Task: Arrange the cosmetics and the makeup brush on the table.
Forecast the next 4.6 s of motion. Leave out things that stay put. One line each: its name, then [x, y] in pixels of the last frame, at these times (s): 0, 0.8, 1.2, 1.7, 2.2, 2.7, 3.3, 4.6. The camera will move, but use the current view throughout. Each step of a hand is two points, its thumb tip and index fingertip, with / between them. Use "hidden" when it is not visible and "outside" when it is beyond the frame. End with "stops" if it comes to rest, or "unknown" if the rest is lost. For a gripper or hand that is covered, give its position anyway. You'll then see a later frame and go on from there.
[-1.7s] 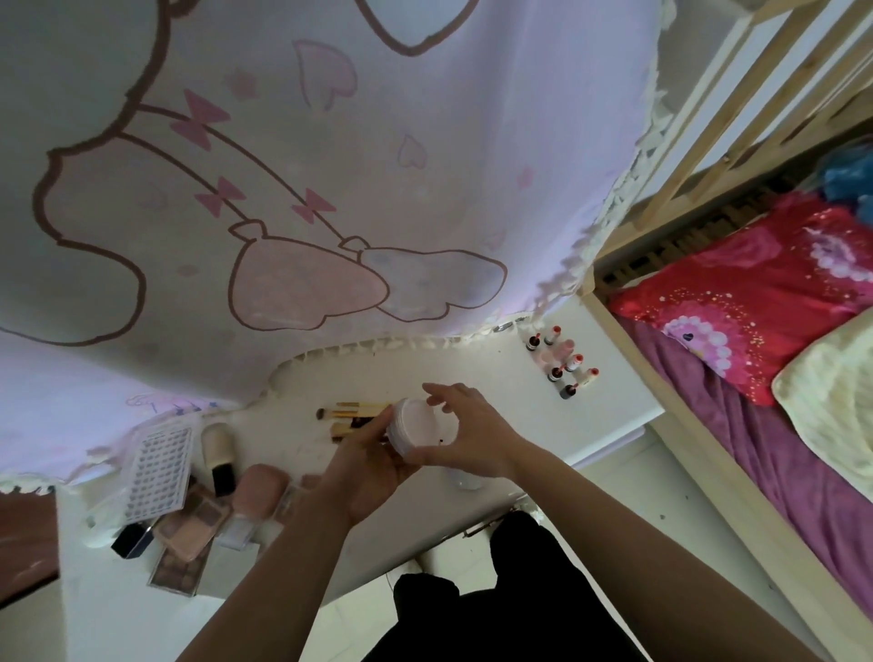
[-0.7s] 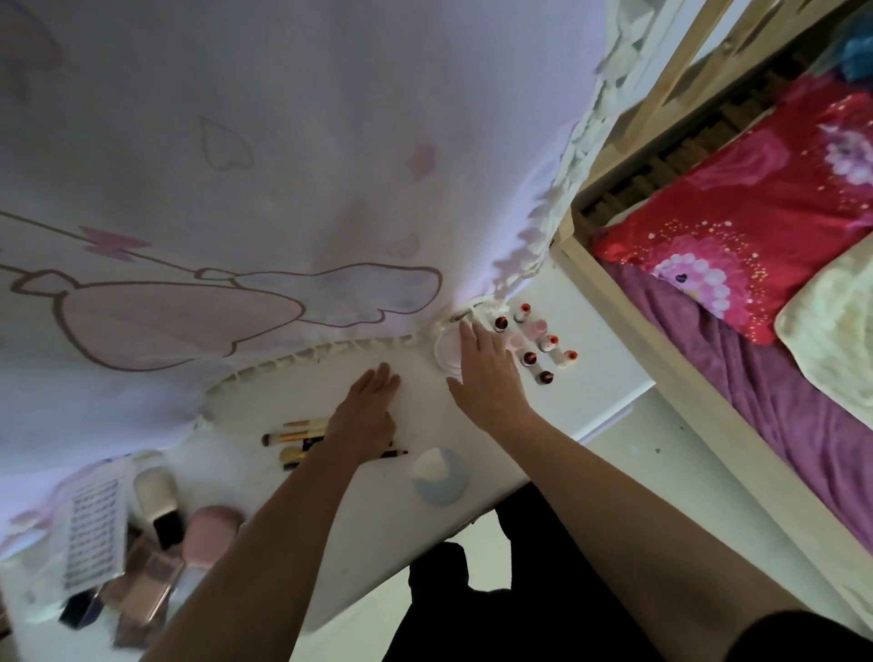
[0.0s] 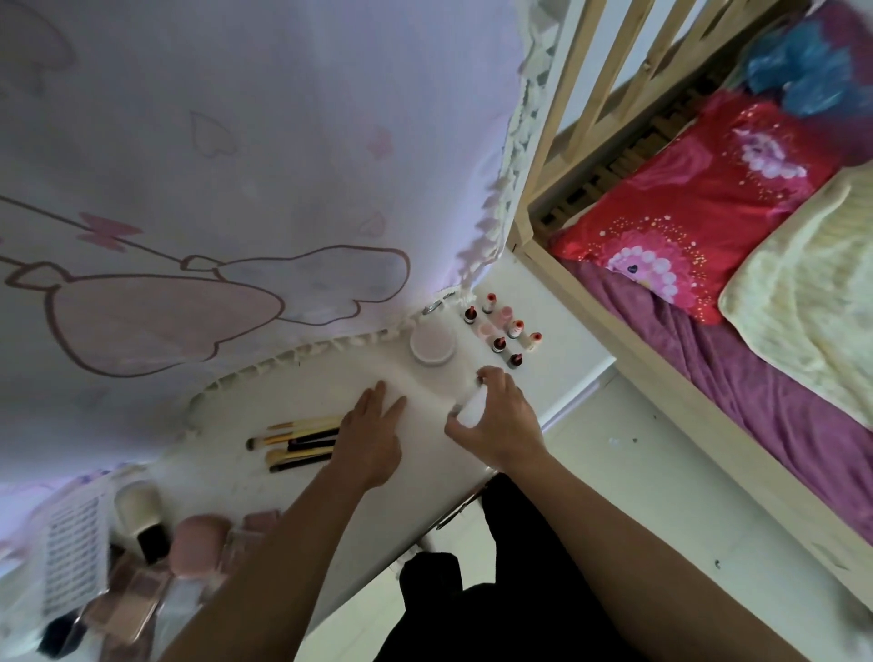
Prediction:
white round jar lid: [475, 407] [480, 374] stops
pink cushion compact: [199, 545] [199, 545] [199, 545] [199, 545] [192, 557] [196, 527] [240, 448] [288, 420]
left hand: [391, 431]/[399, 389] [430, 382]/[421, 340] [297, 430]/[280, 384] [167, 631]/[152, 596] [159, 656]/[171, 627] [145, 643]/[147, 601] [203, 465]/[218, 449] [267, 443]/[307, 437]
right hand: [450, 417]/[479, 376] [470, 402]/[504, 368] [406, 407]/[414, 376] [223, 545]/[210, 506] [197, 578]/[179, 536] [199, 561]/[185, 506] [220, 514]/[236, 405] [311, 445]/[295, 413]

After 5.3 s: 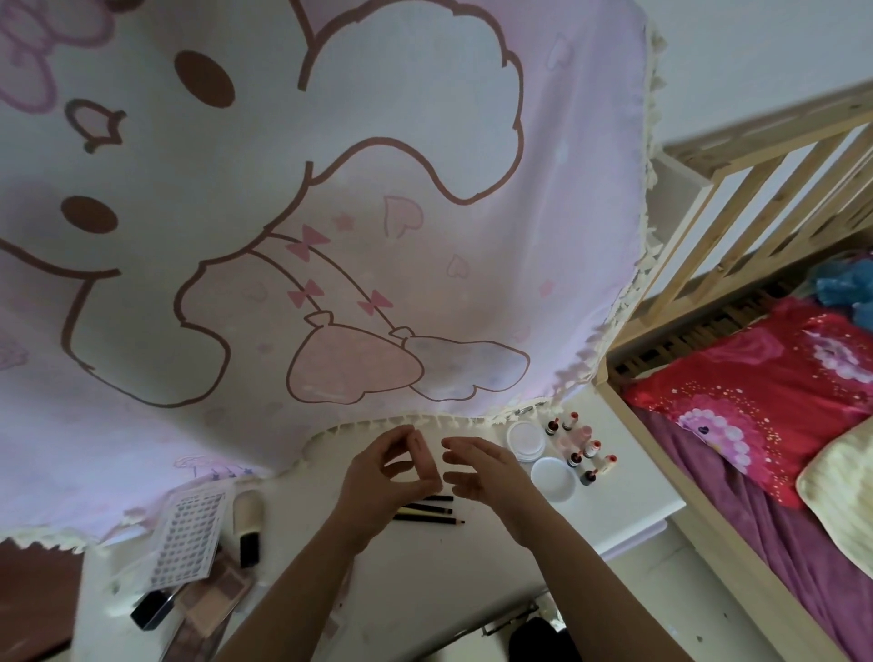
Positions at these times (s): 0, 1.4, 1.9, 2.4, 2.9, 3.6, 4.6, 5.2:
pink cushion compact: [424, 461] [444, 476] [469, 462] [488, 468] [498, 460] stops
square mirrored powder compact: [251, 631] [251, 631] [251, 631] [251, 631] [251, 631] hidden [231, 655] [238, 604]
left hand: [441, 489]/[419, 431] [431, 459]/[454, 487] [454, 474]/[456, 467] [482, 450]/[474, 449] [468, 440]/[457, 438] [230, 605]/[240, 597] outside [193, 625]/[198, 613]
right hand: [452, 445]/[441, 444] [480, 464]/[482, 454] [512, 453]/[510, 446] [505, 508]/[510, 494] [514, 502]/[516, 495] [329, 553]/[345, 538] outside/[254, 629] [258, 613]/[271, 585]

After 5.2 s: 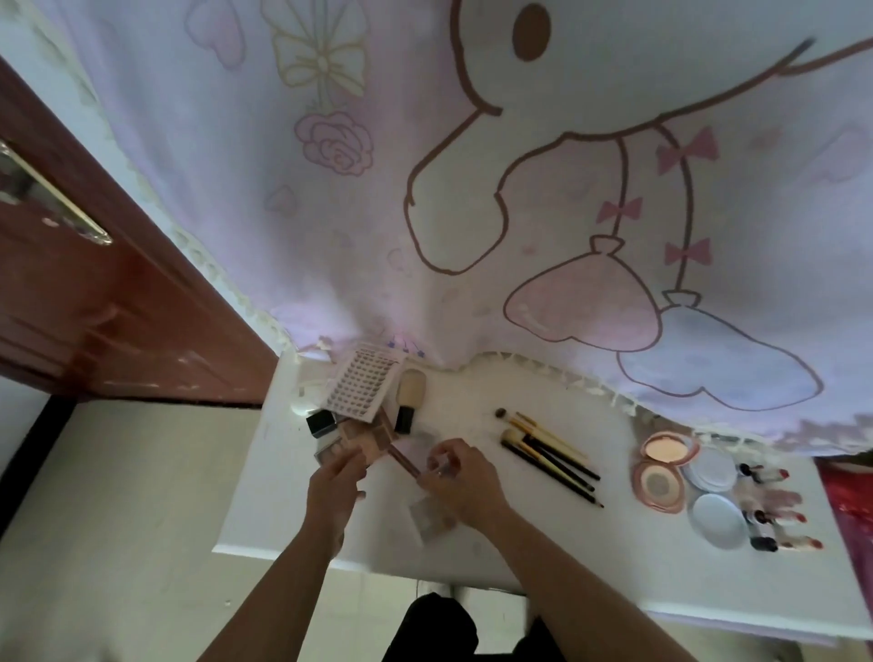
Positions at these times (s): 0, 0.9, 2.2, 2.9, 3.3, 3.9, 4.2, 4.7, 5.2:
square mirrored powder compact: [405, 461] [576, 431] [580, 449] [588, 454] [592, 465] [552, 438] [535, 429] [622, 449] [626, 449]
black eyeliner pen: [563, 459] [563, 459] [563, 459] [563, 459] [563, 459] [563, 459] [537, 464] [512, 445] [512, 445]
slim black brow pen: [558, 465] [558, 465] [558, 465] [558, 465] [558, 465] [558, 465] [535, 476] [504, 444] [504, 444]
long black makeup pencil: [551, 474] [551, 474] [551, 474] [551, 474] [551, 474] [551, 474] [536, 485] [501, 450] [501, 450]
left hand: [365, 456]/[369, 449] [567, 433]/[568, 432] [564, 430]/[579, 454] [572, 434]/[589, 461] [575, 451]/[592, 474] [530, 440]/[526, 421] [509, 434]/[506, 416] [595, 456]/[589, 440] [598, 450]/[592, 438]
right hand: [419, 479]/[430, 461] [577, 453]/[569, 431] [610, 425]/[604, 426] [617, 422]/[608, 438] [601, 443]/[612, 431] [588, 493]/[611, 448] [546, 492]/[553, 467] [630, 523]/[630, 505] [627, 525]/[630, 504]

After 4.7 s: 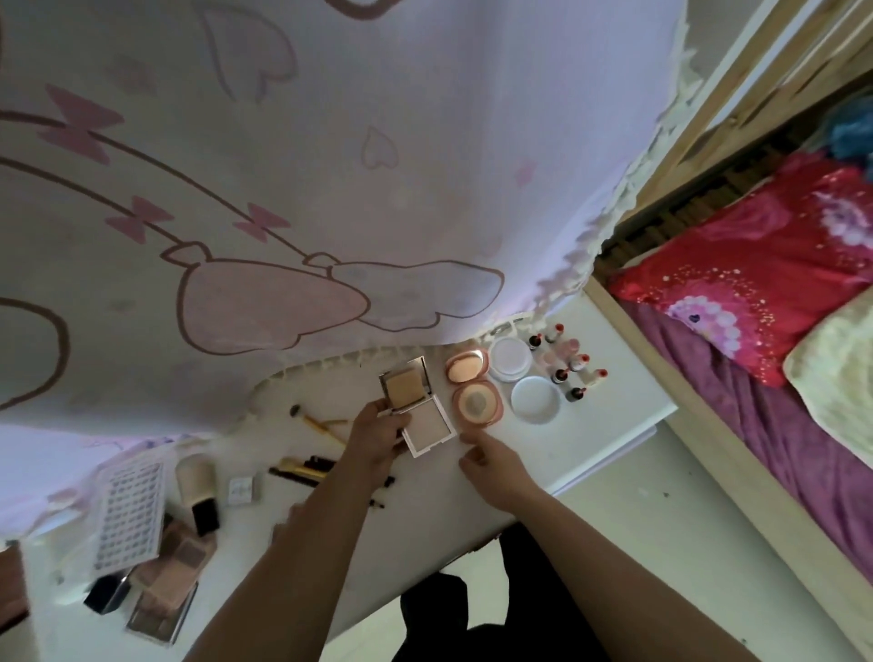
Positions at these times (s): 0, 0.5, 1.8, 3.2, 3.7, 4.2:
black eyeliner pen: [327, 464] [327, 464] [329, 483] [282, 472] [235, 458] [321, 470]
black eyeliner cap: hidden hidden hidden [340, 484] [360, 456] [380, 462]
slim black brow pen: [319, 468] [319, 468] [323, 484] [293, 490] stops
long black makeup pencil: [308, 482] [308, 482] [306, 499] [293, 539] stops
yellow brush with wide tan bristles: [307, 471] [307, 471] [306, 482] [273, 497] stops
left hand: [408, 421]/[402, 404] [410, 411]/[401, 403] [292, 602]/[283, 538] [249, 440]/[266, 442] [198, 443]/[201, 457] [292, 475]/[292, 477]
right hand: [465, 459]/[463, 438] [464, 462]/[463, 438] [359, 516]/[346, 489] [319, 481]/[318, 480] [362, 459]/[363, 468] [379, 480]/[373, 475]

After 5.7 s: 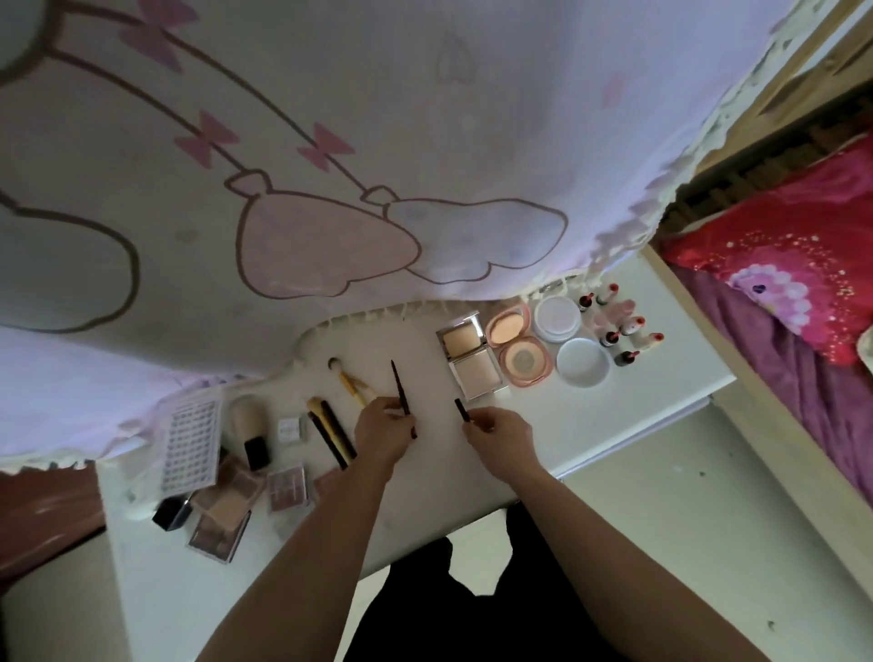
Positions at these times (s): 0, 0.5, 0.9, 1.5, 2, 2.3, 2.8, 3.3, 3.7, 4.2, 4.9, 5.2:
black eyeliner pen: [404, 397] [440, 388] stops
black eyeliner cap: [462, 411] [449, 382] stops
slim black brow pen: [338, 429] [338, 429] [338, 429] [336, 437] [336, 413] [358, 399] [419, 397] [432, 396] [430, 407] [426, 386] [414, 405] [414, 405]
black brow pen cap: hidden hidden hidden hidden [302, 392] [336, 385] [308, 383] [355, 404] [380, 396] [414, 386] [414, 394] [414, 394]
long black makeup pencil: [331, 446] [331, 446] [331, 446] [331, 446] [331, 446] [331, 446] [331, 446] [331, 446] [331, 446] [331, 446] [312, 448] [322, 442]
yellow brush with wide tan bristles: [329, 429] [329, 429] [329, 429] [329, 429] [329, 429] [329, 429] [329, 429] [329, 429] [329, 429] [329, 429] [303, 432] [321, 423]
left hand: [413, 421]/[405, 407] [425, 402]/[432, 400] [344, 435]/[347, 422] [296, 468]/[304, 446] [292, 381]/[317, 382] [336, 371]/[353, 373] [303, 376]/[308, 378] [355, 412]/[355, 417] [393, 410]/[392, 409] [426, 391]/[427, 399] [278, 472]/[288, 461] [269, 479]/[285, 467]
right hand: [468, 427]/[463, 416] [477, 415]/[470, 403] [405, 421]/[401, 411] [358, 458]/[367, 454] [372, 434]/[375, 429] [378, 402]/[364, 413] [430, 398]/[422, 401] [437, 387]/[424, 387] [447, 418]/[450, 392] [453, 396]/[447, 399] [337, 467]/[342, 467] [337, 464]/[348, 466]

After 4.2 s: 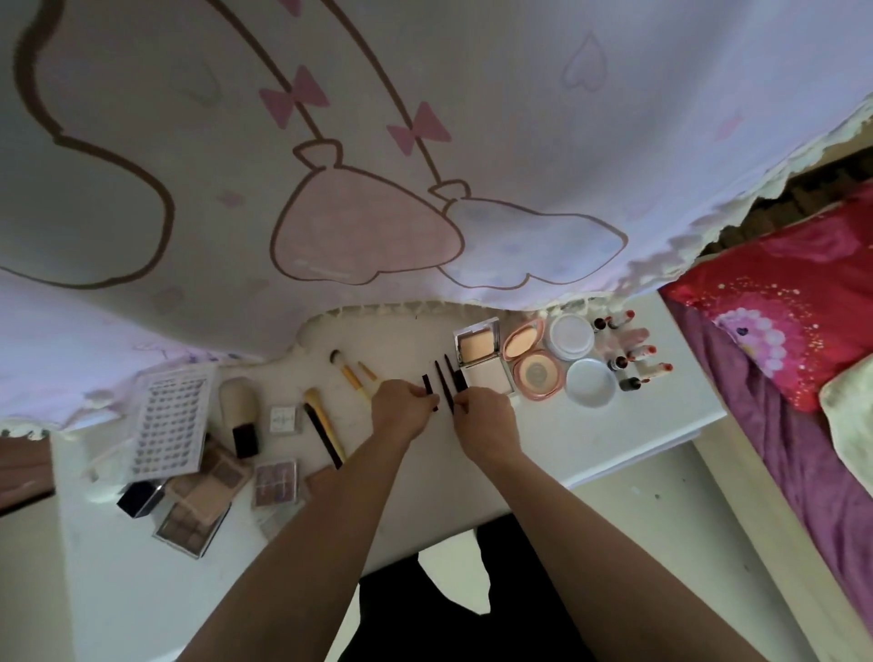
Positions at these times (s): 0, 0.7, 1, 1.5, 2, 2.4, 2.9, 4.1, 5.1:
long black makeup pencil: [327, 444] [324, 438] [336, 432] [362, 426] [341, 450] [325, 440] [385, 395] [413, 435] [458, 386]
yellow brush with wide tan bristles: [326, 424] [309, 427] [329, 420] [348, 412] [329, 455] stops
left hand: [437, 395]/[435, 402] [272, 463]/[283, 452] [261, 471]/[278, 459] [260, 473]/[276, 459] [260, 472]/[275, 458] [248, 411]/[266, 411] [283, 389]/[298, 392] [302, 407]/[314, 406] [350, 424]/[344, 406]
right hand: [464, 403]/[455, 405] [339, 464]/[341, 464] [337, 461]/[347, 464] [364, 469]/[370, 460] [358, 480]/[364, 483] [341, 464]/[334, 449] [417, 389]/[391, 384] [408, 441]/[417, 462] [458, 382]/[439, 385]

